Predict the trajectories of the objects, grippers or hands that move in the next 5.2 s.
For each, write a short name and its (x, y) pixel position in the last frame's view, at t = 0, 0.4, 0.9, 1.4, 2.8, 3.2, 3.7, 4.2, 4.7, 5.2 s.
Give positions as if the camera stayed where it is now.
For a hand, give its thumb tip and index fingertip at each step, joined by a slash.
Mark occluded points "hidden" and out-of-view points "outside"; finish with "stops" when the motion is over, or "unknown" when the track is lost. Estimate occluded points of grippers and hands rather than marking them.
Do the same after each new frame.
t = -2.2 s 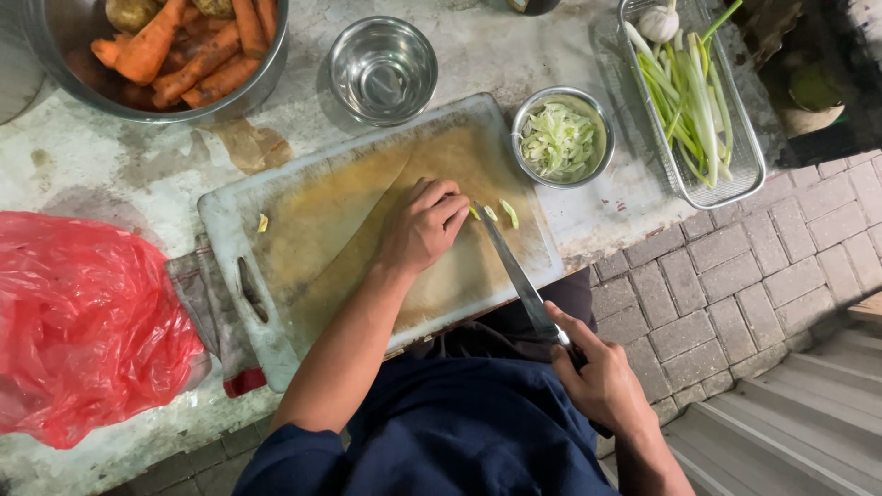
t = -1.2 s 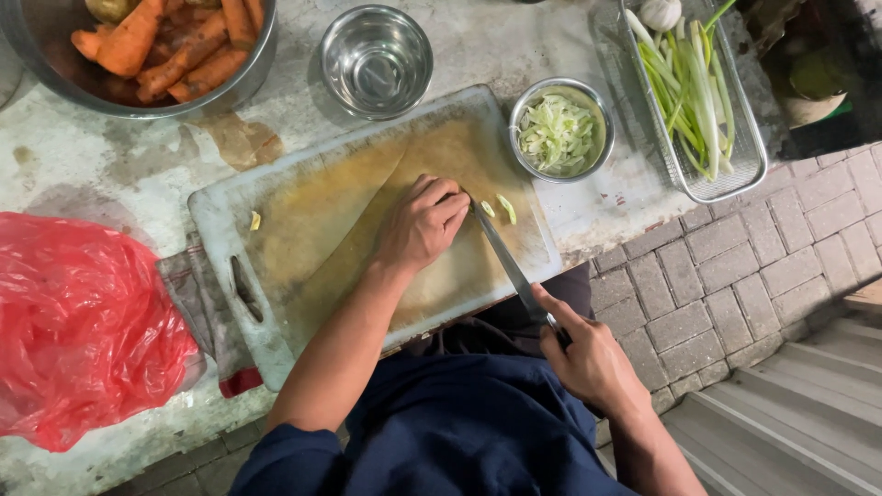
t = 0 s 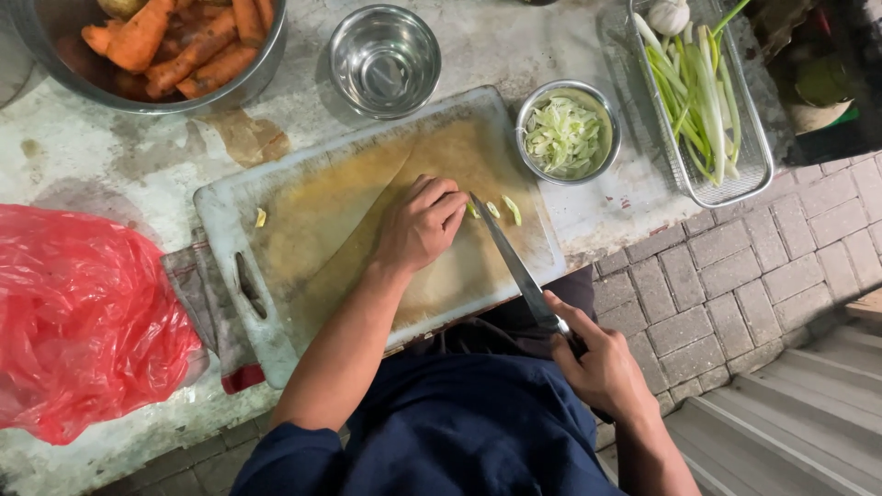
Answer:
black-handled chef's knife: (528, 288) (527, 290) (529, 291) (520, 273) (520, 270) (559, 284) (549, 288) (517, 284) (506, 281) (503, 279)
left hand: (459, 197)/(461, 206) (465, 198)/(461, 208) (466, 199)/(462, 209) (463, 201)/(463, 210) (459, 200)/(457, 213) (459, 206)/(462, 201) (484, 242)/(480, 202) (486, 239)/(478, 197) (478, 227)/(478, 200) (475, 226)/(476, 192)
right hand: (561, 340)/(547, 293) (559, 343)/(545, 296) (560, 344)/(544, 296) (551, 323)/(537, 283) (550, 314)/(533, 277) (584, 337)/(581, 293) (571, 328)/(563, 286) (543, 327)/(527, 282) (531, 323)/(520, 281) (523, 321)/(516, 278)

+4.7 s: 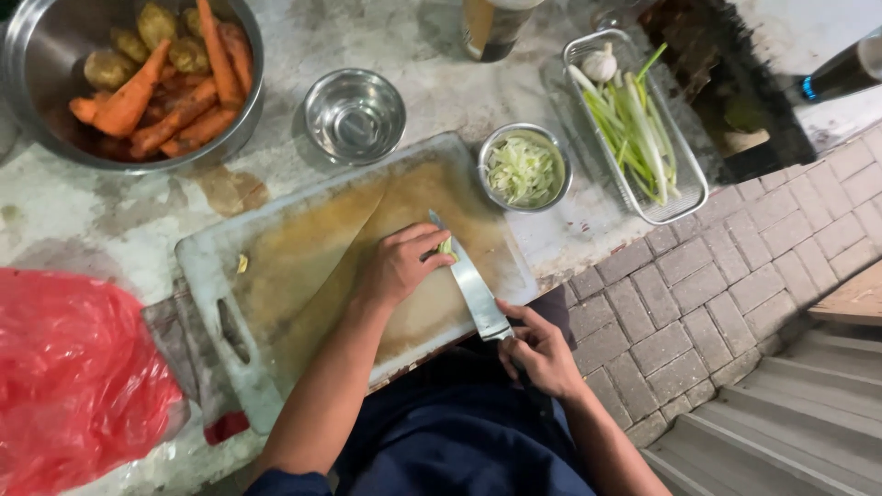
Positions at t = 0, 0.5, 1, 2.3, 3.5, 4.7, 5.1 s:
black-handled chef's knife: (482, 307) (480, 305) (527, 259) (544, 245) (520, 338) (558, 326) (565, 303)
small bunch of scallion slices: (446, 247) (445, 241) (526, 161) hidden hidden hidden hidden
left hand: (452, 258)/(449, 233) (449, 257)/(447, 225) (531, 170)/(525, 142) (482, 248)/(476, 260) (458, 251)/(452, 259) (509, 163)/(509, 177) (399, 227)/(392, 245)
right hand: (509, 346)/(495, 306) (502, 345)/(491, 303) (545, 294)/(544, 246) (559, 316)/(557, 281) (554, 383)/(541, 349) (587, 377)/(583, 335) (585, 360)/(582, 321)

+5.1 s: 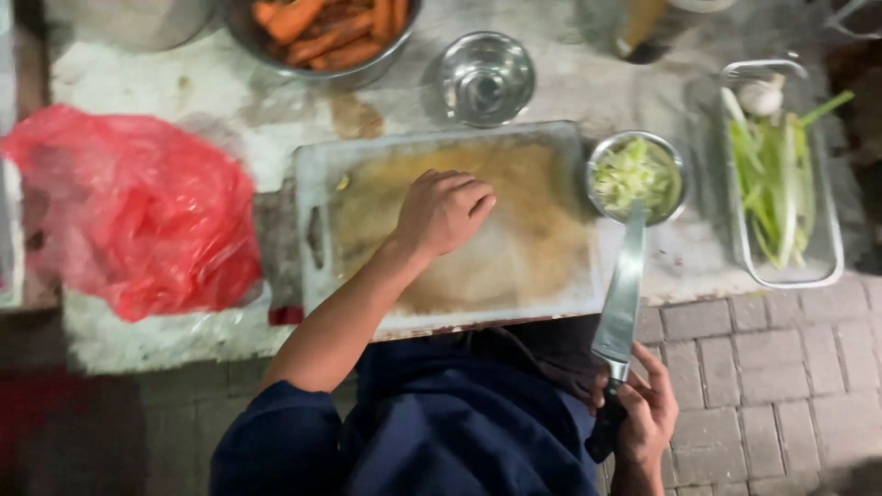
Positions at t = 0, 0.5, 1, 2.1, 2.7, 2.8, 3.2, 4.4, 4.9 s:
black-handled chef's knife: (617, 328) (561, 306) (582, 327) (703, 327) (551, 223) stops
pale green scallion stalk: hidden hidden hidden hidden hidden hidden hidden (504, 292) (480, 281)
left hand: (486, 193)/(473, 207) (335, 197)/(328, 189) (329, 191)/(327, 182) (543, 389)/(554, 390) (519, 380)/(532, 372) (520, 377)/(531, 371) (518, 373)/(528, 369) (531, 316)/(546, 302) (502, 291)/(508, 289)
right hand: (621, 384)/(632, 345) (576, 356)/(582, 318) (584, 372)/(592, 338) (677, 378)/(705, 331) (553, 265)/(547, 249) (556, 260)/(552, 240) (763, 242)/(796, 217) (545, 306)/(553, 302) (544, 313)/(552, 312)

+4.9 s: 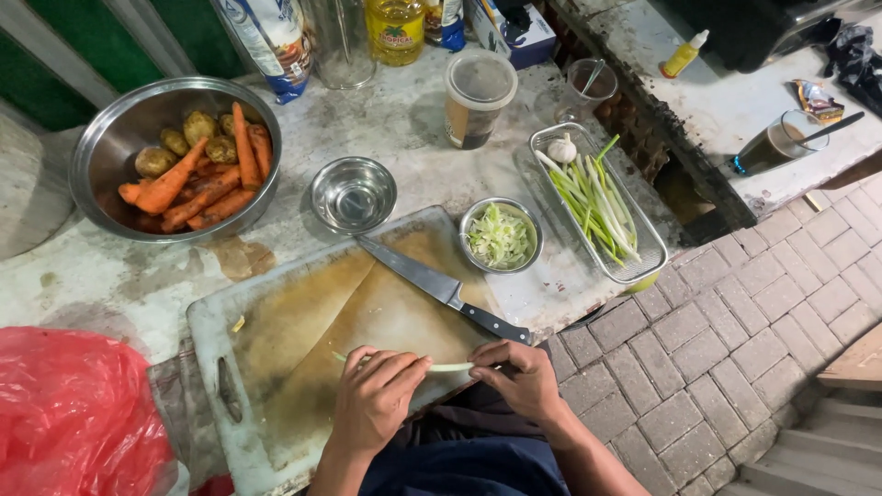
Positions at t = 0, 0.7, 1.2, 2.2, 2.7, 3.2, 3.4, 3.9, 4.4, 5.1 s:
black-handled chef's knife: (442, 289) (433, 290) (448, 327) (502, 415) (489, 402) (448, 359) (428, 339) (453, 367) (489, 399) (417, 334)
pale green scallion stalk: (404, 365) (368, 355) (363, 374) (362, 370) (362, 369) (360, 377) stops
left hand: (425, 367)/(429, 362) (389, 354)/(390, 347) (414, 351)/(420, 352) (407, 346)/(419, 342) (406, 343)/(416, 344) (400, 350)/(412, 352) stops
right hand: (471, 372)/(478, 368) (482, 335)/(477, 299) (498, 386)/(487, 337) (557, 495)/(542, 448) (538, 479)/(523, 431) (495, 424)/(477, 382) (475, 391)/(453, 360) (502, 428)/(483, 386) (552, 471)/(528, 429) (466, 380)/(441, 352)

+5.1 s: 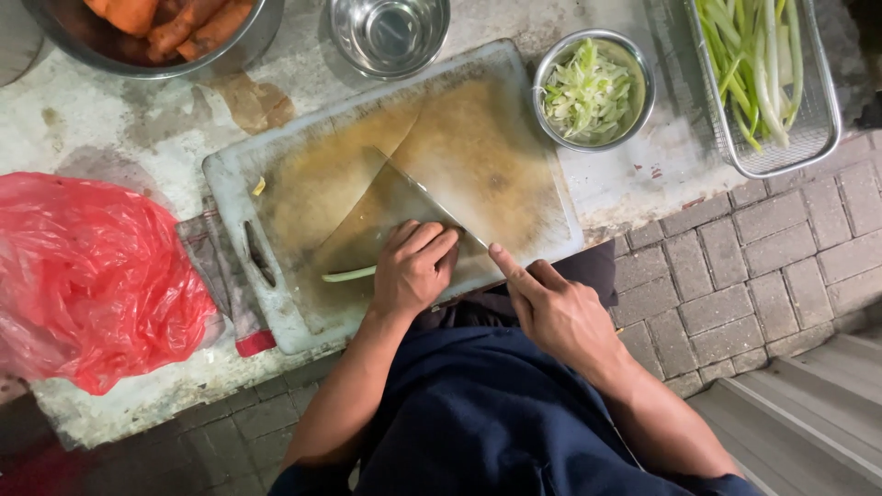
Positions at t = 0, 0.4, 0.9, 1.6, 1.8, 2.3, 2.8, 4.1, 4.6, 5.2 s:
black-handled chef's knife: (467, 231) (496, 262) (537, 304) (450, 218) (468, 228) (534, 301) (483, 254) (516, 290) (437, 223) (516, 289)
left hand: (452, 235)/(457, 241) (446, 235)/(454, 242) (447, 233)/(456, 236) (459, 235)/(454, 242) (457, 232)/(451, 243) (444, 233)/(451, 240) (445, 234)/(454, 240) (439, 237)/(446, 250) (447, 242)/(448, 251) (431, 238)/(439, 245)
right hand: (520, 284)/(494, 249) (549, 321)/(524, 284) (586, 369)/(570, 328) (503, 271)/(477, 233) (517, 288)/(496, 253) (582, 368)/(565, 323) (533, 314)/(511, 277) (565, 356)/(543, 311) (495, 276)/(456, 239) (569, 354)/(545, 312)

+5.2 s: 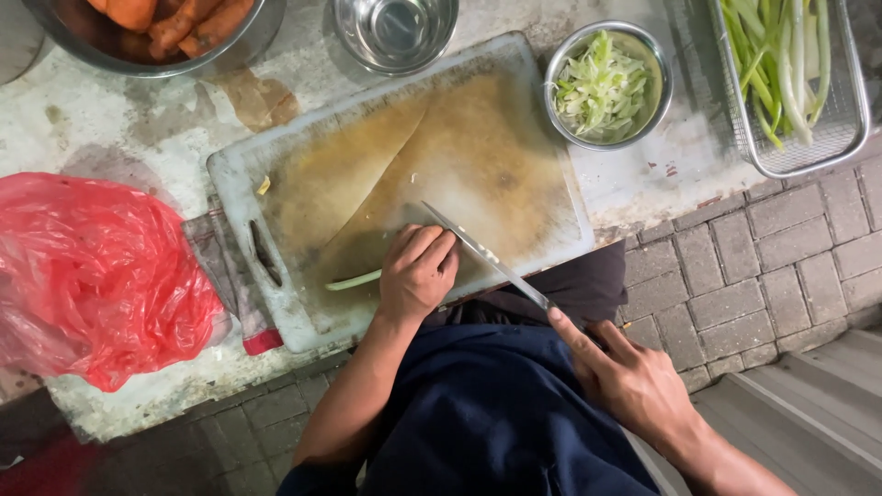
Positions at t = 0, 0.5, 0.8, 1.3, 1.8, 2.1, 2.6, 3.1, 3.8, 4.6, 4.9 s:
black-handled chef's knife: (526, 289) (513, 275) (454, 229) (486, 256) (555, 296) (576, 288) (578, 302) (533, 230) (554, 282) (507, 215) (508, 210)
pale green scallion stalk: (391, 269) (391, 269) (391, 269) (388, 272) (402, 256) (435, 239) (444, 233) (436, 235) (433, 248) stops
left hand: (440, 237)/(448, 245) (446, 234)/(452, 238) (450, 236)/(452, 250) (442, 230)/(446, 241) (463, 224)/(466, 233) (502, 212)/(498, 226) (503, 210)/(509, 213) (496, 216)/(503, 220) (507, 221)/(501, 239) (505, 220)/(488, 247) (509, 222)/(491, 246)
right hand: (580, 356)/(556, 313) (567, 338)/(544, 296) (513, 287)/(475, 251) (546, 308)/(513, 278) (602, 352)/(588, 317) (614, 344)/(604, 309) (619, 366)/(610, 328) (574, 294)/(553, 260) (591, 352)/(579, 303) (546, 282)/(532, 238) (544, 279)/(531, 229)

